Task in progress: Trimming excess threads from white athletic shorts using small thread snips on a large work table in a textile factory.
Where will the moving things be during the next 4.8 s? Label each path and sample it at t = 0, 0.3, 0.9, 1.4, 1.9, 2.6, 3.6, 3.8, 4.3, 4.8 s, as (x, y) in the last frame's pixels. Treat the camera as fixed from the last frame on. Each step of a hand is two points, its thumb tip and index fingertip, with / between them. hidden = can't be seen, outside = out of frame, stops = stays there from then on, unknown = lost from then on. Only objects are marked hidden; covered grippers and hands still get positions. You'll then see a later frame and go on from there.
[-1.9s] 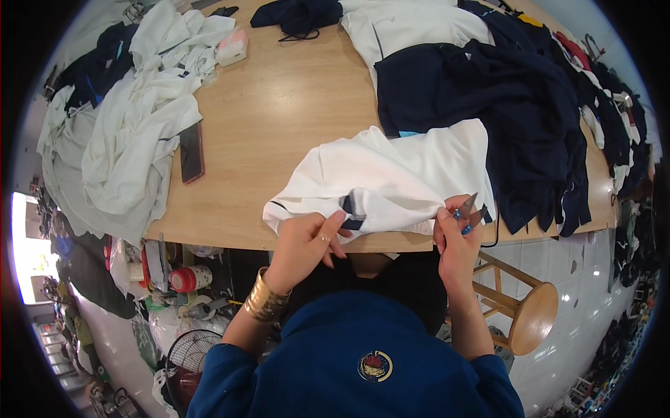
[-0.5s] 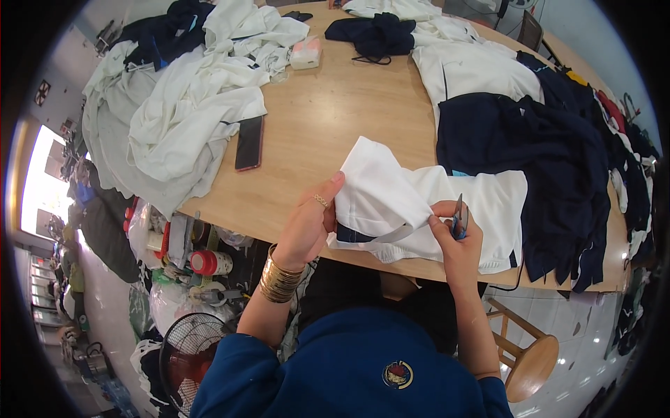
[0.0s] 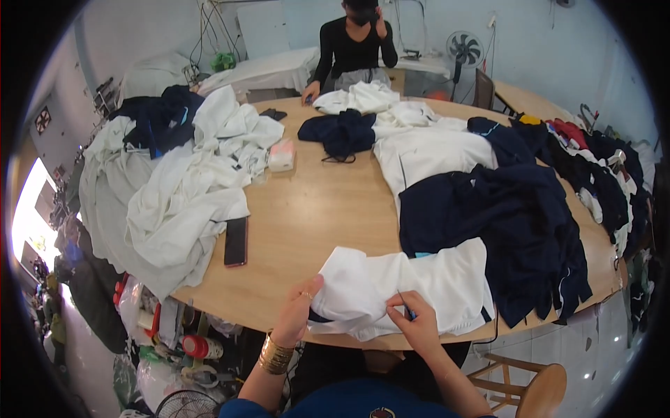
white athletic shorts with navy trim: (403, 286) (408, 284) (374, 283) (400, 281) (395, 283) (399, 287) (394, 295) (395, 296) (403, 292) (410, 291)
blue-handled thread snips: (407, 307) (433, 299) (480, 299) (505, 322) (480, 315) (462, 297) (501, 255) (486, 270) (435, 340) (434, 337)
left hand: (316, 277)/(333, 278) (329, 279)/(343, 281) (251, 220)/(262, 209) (368, 310)/(374, 298) (401, 325)/(401, 309) (376, 292)/(380, 302) (395, 316)/(395, 311) (402, 307)/(403, 309) (410, 313)/(408, 307) (415, 315)/(412, 309)
right hand: (390, 310)/(391, 305) (416, 301)/(415, 298) (468, 297)/(466, 296) (491, 320)/(493, 317) (477, 324)/(484, 307) (449, 296)/(463, 279) (478, 269)/(475, 260) (470, 276)/(473, 267) (429, 335)/(411, 338) (431, 330)/(414, 333)

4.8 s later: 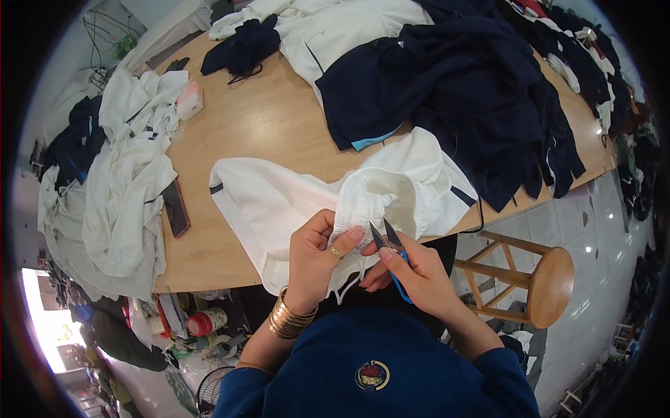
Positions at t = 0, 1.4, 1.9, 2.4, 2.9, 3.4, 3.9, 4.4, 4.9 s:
white athletic shorts with navy trim: (343, 201) (343, 207) (343, 207) (337, 209) (339, 216) stops
blue-handled thread snips: (394, 254) (421, 234) (428, 240) (423, 241) (406, 243) (407, 242) (404, 244) (405, 241) (410, 239)
left hand: (359, 231)/(355, 222) (370, 229)/(372, 222) (363, 230)/(363, 223) (357, 237)/(356, 215) (361, 243)/(365, 201) (356, 244)/(361, 202) (361, 248)/(361, 201) stops
right hand: (385, 247)/(368, 253) (399, 227)/(404, 218) (409, 252)/(421, 228) (396, 258)/(414, 229) (391, 256)/(407, 236) stops

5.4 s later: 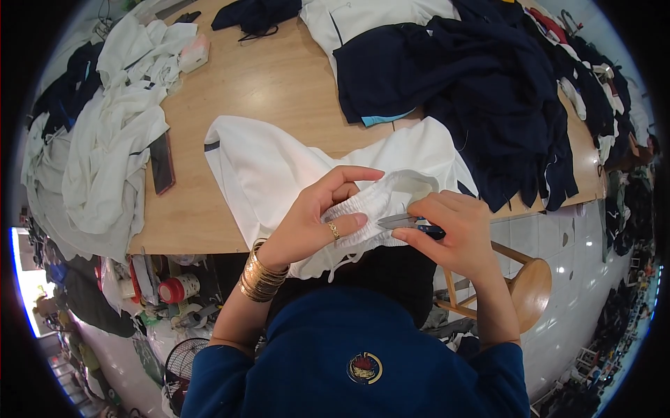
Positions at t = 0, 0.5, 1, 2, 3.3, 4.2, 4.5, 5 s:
white athletic shorts with navy trim: (345, 184) (343, 186) (343, 186) (346, 179) (341, 186) (345, 188) (337, 172) (303, 204)
blue-handled thread snips: (412, 224) (407, 227) (415, 220) (421, 219) (408, 233) (408, 233) (432, 196) (388, 211)
left hand: (363, 223)/(374, 172) (363, 228)/(376, 170) (361, 226)/(375, 171) (369, 244)/(369, 161) (364, 255)/(397, 171) (362, 259)/(399, 179) (358, 246)/(371, 195) (394, 234)/(403, 206)
right hand: (396, 233)/(417, 218) (393, 238)/(410, 219) (398, 229)/(418, 216) (402, 230)/(420, 217) (398, 246)/(418, 225) (399, 243)/(416, 224) (400, 219)/(412, 184) (418, 195)/(418, 184)

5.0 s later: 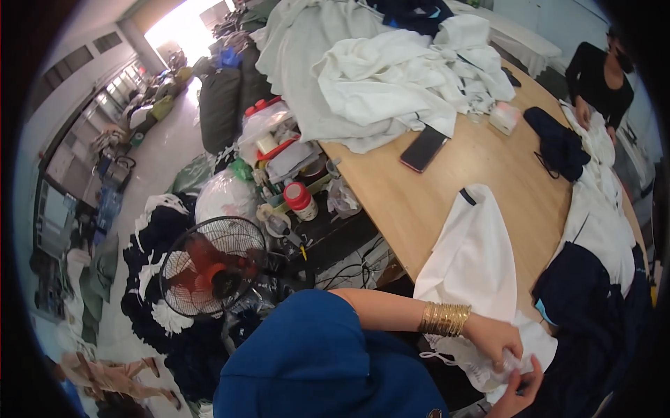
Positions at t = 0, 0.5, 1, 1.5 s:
white athletic shorts with navy trim: (479, 296) (511, 309) (489, 307) (495, 292)
blue-handled thread snips: (513, 356) (489, 340) (478, 359) (488, 365)
left hand: (496, 368)/(512, 361) (479, 320)/(487, 313) (480, 303)/(485, 297) (502, 200)/(507, 195)
right hand: (524, 365)/(528, 360) (482, 341)/(500, 327) (471, 362)/(486, 352) (484, 366)/(499, 355)

